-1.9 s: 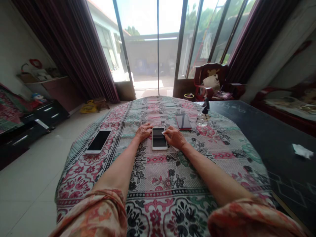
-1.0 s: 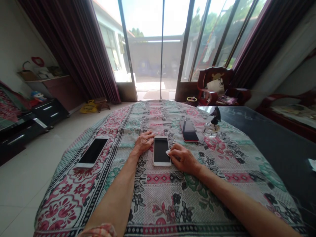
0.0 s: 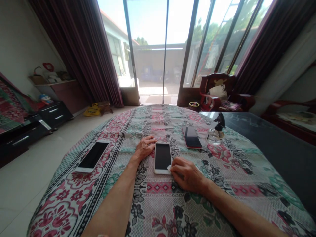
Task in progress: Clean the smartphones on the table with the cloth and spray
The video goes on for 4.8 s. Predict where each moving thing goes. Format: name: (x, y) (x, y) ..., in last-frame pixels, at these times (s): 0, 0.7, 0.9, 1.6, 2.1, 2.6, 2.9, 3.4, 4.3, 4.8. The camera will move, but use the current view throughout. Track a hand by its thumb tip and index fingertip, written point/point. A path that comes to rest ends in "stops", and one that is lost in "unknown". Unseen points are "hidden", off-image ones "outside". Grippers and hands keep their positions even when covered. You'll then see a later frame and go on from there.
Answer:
white cleaning cloth: (170, 168) (169, 154) (170, 161) (169, 153) (169, 145) (169, 163) (164, 157) (160, 147) (172, 173) (178, 190)
right hand: (173, 171)/(170, 174) (171, 157)/(168, 158) (172, 164)/(169, 165) (171, 155)/(169, 157) (169, 145)/(168, 146) (170, 166)/(170, 170) (166, 161)/(167, 165) (162, 150)/(162, 153) (158, 156)/(157, 160) (159, 170)/(159, 175)

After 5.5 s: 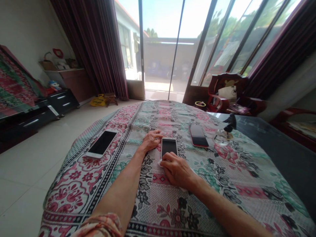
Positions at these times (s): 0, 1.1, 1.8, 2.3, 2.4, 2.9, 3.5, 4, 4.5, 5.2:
white smartphone: (169, 150) (171, 152) (165, 147) stops
white cleaning cloth: (182, 188) (194, 173) (178, 178) (188, 177) (191, 177) (179, 180) (199, 176) (178, 183) stops
right hand: (165, 167)/(162, 171) (179, 151)/(175, 154) (166, 158)/(160, 159) (173, 158)/(171, 164) (175, 158)/(172, 164) (165, 160)/(163, 165) (181, 155)/(178, 161) (164, 161)/(160, 164) (167, 162)/(163, 164) (169, 162)/(165, 163)

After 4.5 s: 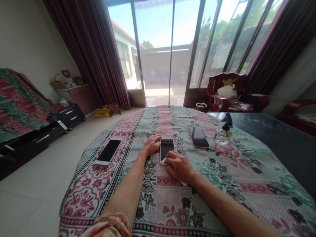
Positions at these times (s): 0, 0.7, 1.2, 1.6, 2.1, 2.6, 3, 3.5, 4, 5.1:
white cleaning cloth: (183, 183) (184, 183) (171, 159) (183, 183) (188, 182) (183, 183) (169, 160) (179, 161) (191, 184) (170, 163)
right hand: (169, 164)/(165, 166) (171, 164)/(167, 166) (174, 163)/(170, 164) (167, 164)/(163, 166) (175, 163)/(170, 164) (168, 164)/(165, 167) (172, 163)/(169, 165) (183, 162)/(180, 165) (176, 165)/(172, 167) (174, 165)/(170, 166)

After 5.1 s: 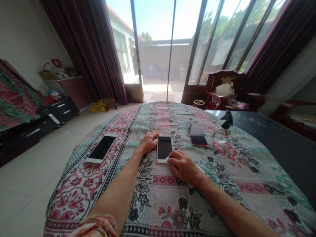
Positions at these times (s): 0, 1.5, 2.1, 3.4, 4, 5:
white cleaning cloth: (168, 161) (169, 161) (163, 160) (170, 158) (177, 159) (176, 160)
right hand: (171, 163)/(167, 165) (172, 164)/(168, 166) (167, 164)/(163, 165) (174, 162)/(169, 163) (166, 142)/(163, 143) (162, 141)/(160, 143)

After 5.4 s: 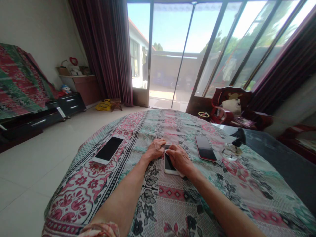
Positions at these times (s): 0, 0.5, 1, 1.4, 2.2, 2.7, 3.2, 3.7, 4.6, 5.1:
white cleaning cloth: (181, 174) (182, 174) (183, 176) (184, 169) (183, 166) (188, 186) (191, 193) (190, 192) (200, 189) (205, 189)
right hand: (168, 153)/(166, 156) (170, 152)/(167, 153) (171, 155)/(167, 155) (175, 148)/(172, 148) (170, 149)/(167, 150) (172, 166)/(167, 167) (172, 172)/(167, 174) (172, 173)/(168, 176) (179, 172)/(176, 177) (182, 172)/(179, 178)

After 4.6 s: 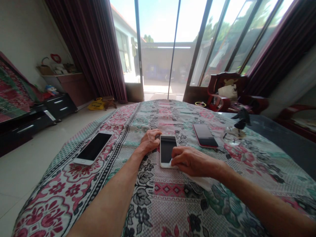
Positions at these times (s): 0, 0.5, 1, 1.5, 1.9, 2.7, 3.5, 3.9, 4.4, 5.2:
white smartphone: (168, 151) (169, 151) (169, 151) (170, 151) (170, 152) (170, 148) (167, 145) stops
white cleaning cloth: (202, 182) (208, 181) (212, 182) (210, 171) (220, 179) (212, 163) (195, 161) (195, 160) (210, 153) (197, 164)
left hand: (156, 139)/(163, 135) (156, 139)/(162, 135) (156, 139)/(162, 135) (156, 139)/(162, 133) (159, 138)/(162, 141) (169, 157)/(178, 136) (158, 153)/(161, 135) (160, 152)/(160, 136) stops
right hand: (177, 164)/(173, 171) (180, 164)/(177, 171) (186, 165)/(182, 174) (190, 152)/(184, 155) (196, 165)/(187, 169) (194, 142)/(188, 140) (184, 140)/(179, 140) (181, 139)/(177, 140) (190, 133)/(185, 135) (180, 141)/(177, 146)

